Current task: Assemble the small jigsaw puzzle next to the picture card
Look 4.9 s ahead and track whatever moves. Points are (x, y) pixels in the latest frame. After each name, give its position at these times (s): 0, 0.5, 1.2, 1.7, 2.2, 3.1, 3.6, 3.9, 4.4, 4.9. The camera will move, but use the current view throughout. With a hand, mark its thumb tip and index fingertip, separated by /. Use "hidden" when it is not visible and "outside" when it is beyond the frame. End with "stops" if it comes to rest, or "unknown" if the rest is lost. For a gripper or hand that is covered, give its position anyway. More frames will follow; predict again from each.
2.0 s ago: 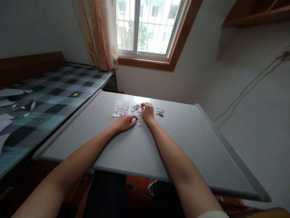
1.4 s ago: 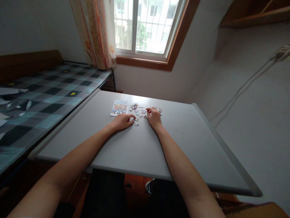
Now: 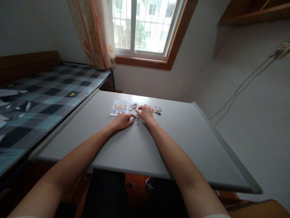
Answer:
small jigsaw piece: hidden hidden (135, 111) (144, 111) (152, 117) stops
right hand: (137, 110)/(138, 110) (140, 110)/(140, 110) (134, 109)/(136, 109) (144, 111)/(146, 110) (151, 117)/(153, 117) (151, 118)/(151, 118) stops

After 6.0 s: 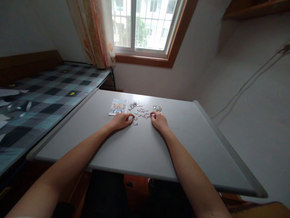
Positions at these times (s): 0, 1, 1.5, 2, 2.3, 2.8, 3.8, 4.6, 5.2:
right hand: (153, 116)/(150, 115) (152, 117)/(151, 116) (152, 116)/(151, 115) (151, 116)/(150, 116) (153, 114)/(152, 111) (139, 106)/(135, 100) (138, 108)/(134, 106) (139, 107)/(135, 103) (145, 107)/(142, 102)

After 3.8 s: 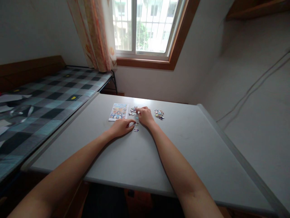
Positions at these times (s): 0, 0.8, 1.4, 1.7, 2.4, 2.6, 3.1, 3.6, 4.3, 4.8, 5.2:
right hand: (139, 113)/(134, 110) (140, 112)/(136, 107) (147, 112)/(143, 106) (139, 113)/(135, 105) (141, 111)/(139, 102) (145, 111)/(142, 101) (142, 111)/(137, 111) (142, 111)/(138, 111) (143, 111)/(139, 109) stops

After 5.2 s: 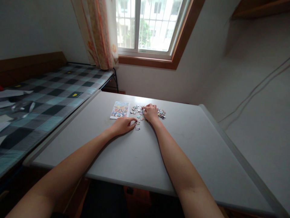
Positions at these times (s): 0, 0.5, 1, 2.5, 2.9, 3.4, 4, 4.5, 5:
right hand: (145, 110)/(142, 108) (145, 109)/(144, 110) (146, 109)/(146, 110) (146, 110)/(146, 110) (146, 110)/(146, 110) (146, 109)/(146, 109) (135, 111)/(134, 109) (133, 112)/(132, 110) (134, 112)/(133, 105)

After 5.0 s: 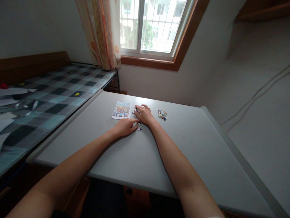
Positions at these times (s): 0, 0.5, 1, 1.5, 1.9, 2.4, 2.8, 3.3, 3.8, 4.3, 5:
small jigsaw piece: hidden hidden hidden hidden (139, 109) (141, 108) (145, 107) (158, 112) (158, 120) (155, 122) hidden
left hand: (138, 126)/(139, 123) (138, 126)/(139, 123) (138, 126)/(139, 123) (138, 126)/(139, 123) (137, 126)/(139, 123) (137, 126)/(139, 121) (136, 126)/(139, 121) (136, 126)/(139, 122) (136, 126)/(140, 127) (137, 127)/(140, 126) (135, 120)/(134, 112)
right hand: (135, 112)/(135, 106) (140, 110)/(139, 105) (138, 111)/(139, 110) (139, 110)/(137, 109) (140, 110)/(137, 109) (142, 110)/(139, 109) (147, 107)/(143, 107) (160, 113)/(155, 112) (161, 121)/(155, 120) (157, 122)/(154, 122) (156, 123)/(153, 122)

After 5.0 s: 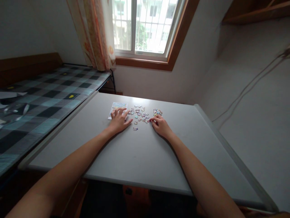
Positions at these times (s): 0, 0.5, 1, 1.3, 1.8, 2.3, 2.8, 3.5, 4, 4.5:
left hand: (131, 119)/(130, 112) (133, 121)/(132, 117) (134, 123)/(135, 118) (134, 121)/(132, 113) (135, 121)/(133, 113) (133, 120)/(131, 117) (133, 122)/(131, 119) stops
right hand: (152, 122)/(149, 121) (152, 121)/(149, 120) (152, 122)/(149, 120) (152, 121)/(149, 120) (152, 121)/(149, 120) (152, 121)/(149, 120) (152, 121)/(149, 120) (152, 122)/(149, 120) (142, 115)/(141, 114) (139, 115)/(140, 114)

